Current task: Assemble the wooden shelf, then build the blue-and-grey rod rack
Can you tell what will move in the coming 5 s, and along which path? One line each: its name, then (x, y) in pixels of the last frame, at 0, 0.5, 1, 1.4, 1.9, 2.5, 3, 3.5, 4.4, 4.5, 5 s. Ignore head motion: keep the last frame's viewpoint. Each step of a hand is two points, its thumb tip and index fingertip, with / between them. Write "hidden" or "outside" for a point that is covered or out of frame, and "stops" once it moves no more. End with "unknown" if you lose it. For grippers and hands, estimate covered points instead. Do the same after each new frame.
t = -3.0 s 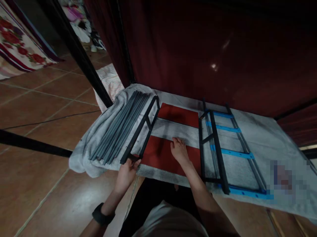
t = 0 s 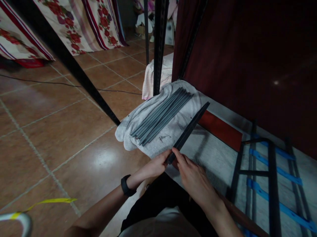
red-brown wooden shelf board: (218, 197) (218, 197) (213, 196) (203, 189) (211, 196) (217, 197) stops
small metal screw: hidden (159, 136) (162, 154) (169, 153) (171, 153) stops
left hand: (168, 164)/(176, 156) (161, 141)/(163, 143) (163, 150)/(162, 151) (166, 152)/(170, 155) (172, 154)/(173, 155) (172, 152)/(173, 152) (172, 153)/(174, 152) (173, 152)/(172, 149) stops
right hand: (183, 167)/(172, 149) (184, 167)/(172, 149) (185, 168)/(173, 149) (182, 165)/(173, 148) (181, 166)/(176, 157) (180, 164)/(172, 159) (180, 164)/(172, 156) (180, 163)/(172, 157) (181, 163)/(175, 156) stops

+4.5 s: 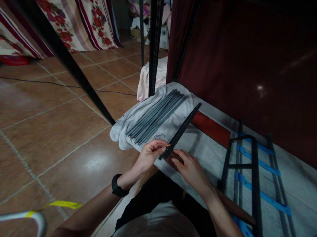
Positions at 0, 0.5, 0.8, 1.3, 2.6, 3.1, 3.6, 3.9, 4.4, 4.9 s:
red-brown wooden shelf board: (208, 186) (207, 186) (206, 186) (206, 185) (203, 185) (201, 184) (203, 187) (206, 188) (212, 190) (216, 191)
small metal screw: (167, 148) (166, 148) (167, 148) (168, 148) (168, 154) (167, 151) (165, 148) (164, 148) (164, 150) (158, 148)
left hand: (169, 149)/(168, 145) (169, 150)/(167, 146) (170, 148)/(167, 149) (171, 152)/(171, 147) (169, 156)/(170, 148) (168, 156)/(170, 148) (168, 149)/(166, 150) (168, 150)/(166, 144) (167, 148)/(166, 145) (152, 137)/(155, 137)
right hand: (175, 158)/(169, 152) (175, 159)/(169, 153) (175, 159)/(170, 153) (176, 159)/(170, 152) (177, 161)/(172, 153) (176, 159)/(173, 153) (175, 158)/(170, 152) (173, 158)/(169, 152) (183, 172)/(179, 158) (199, 190)/(191, 177)

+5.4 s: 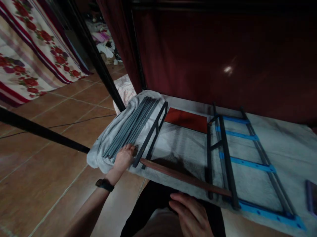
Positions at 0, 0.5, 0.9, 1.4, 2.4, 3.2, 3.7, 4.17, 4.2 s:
red-brown wooden shelf board: (183, 177) (183, 177) (183, 177) (178, 171) (175, 171) (174, 171) (170, 170) stops
small metal screw: (134, 150) (168, 176) (243, 213) (239, 198) (237, 193) (232, 191) (233, 193) stops
left hand: (130, 152)/(133, 154) (179, 183)/(170, 187) (241, 215)/(234, 223) (225, 194)/(232, 183) (221, 193)/(224, 184) (219, 190)/(221, 192) stops
right hand: (183, 211)/(171, 207) (198, 211)/(191, 197) (247, 221)/(235, 213) (245, 202)/(234, 195) (242, 197)/(233, 192) (235, 190)/(229, 193) (238, 198)/(228, 191) (239, 196)/(229, 193) (240, 196)/(231, 191)

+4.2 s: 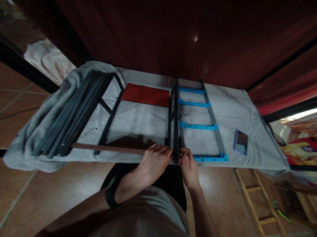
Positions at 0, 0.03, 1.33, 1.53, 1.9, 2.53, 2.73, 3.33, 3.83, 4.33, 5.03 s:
red-brown wooden shelf board: (122, 151) (122, 151) (121, 150) (121, 150) (121, 150) (121, 149) (120, 150) (121, 150) (121, 150) (125, 151) (135, 153)
left hand: (168, 157)/(170, 156) (168, 157)/(170, 156) (166, 156)/(170, 157) (166, 156)/(169, 157) (167, 155)/(169, 156) (166, 155)/(169, 156) (166, 155)/(169, 157) (165, 157)/(169, 157) (166, 156)/(169, 156) (166, 160)/(169, 152) (66, 143)/(69, 147)

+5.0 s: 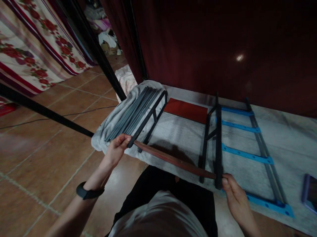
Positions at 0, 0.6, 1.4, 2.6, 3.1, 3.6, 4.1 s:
left hand: (134, 138)/(132, 141) (132, 137)/(130, 142) (133, 138)/(131, 140) (133, 139)/(130, 139) (135, 143)/(135, 144) (137, 150)/(140, 151) (139, 151)/(140, 151)
right hand: (222, 180)/(219, 182) (222, 179)/(221, 186) (224, 176)/(224, 189) (222, 178)/(220, 181) (220, 181)/(217, 180) unknown

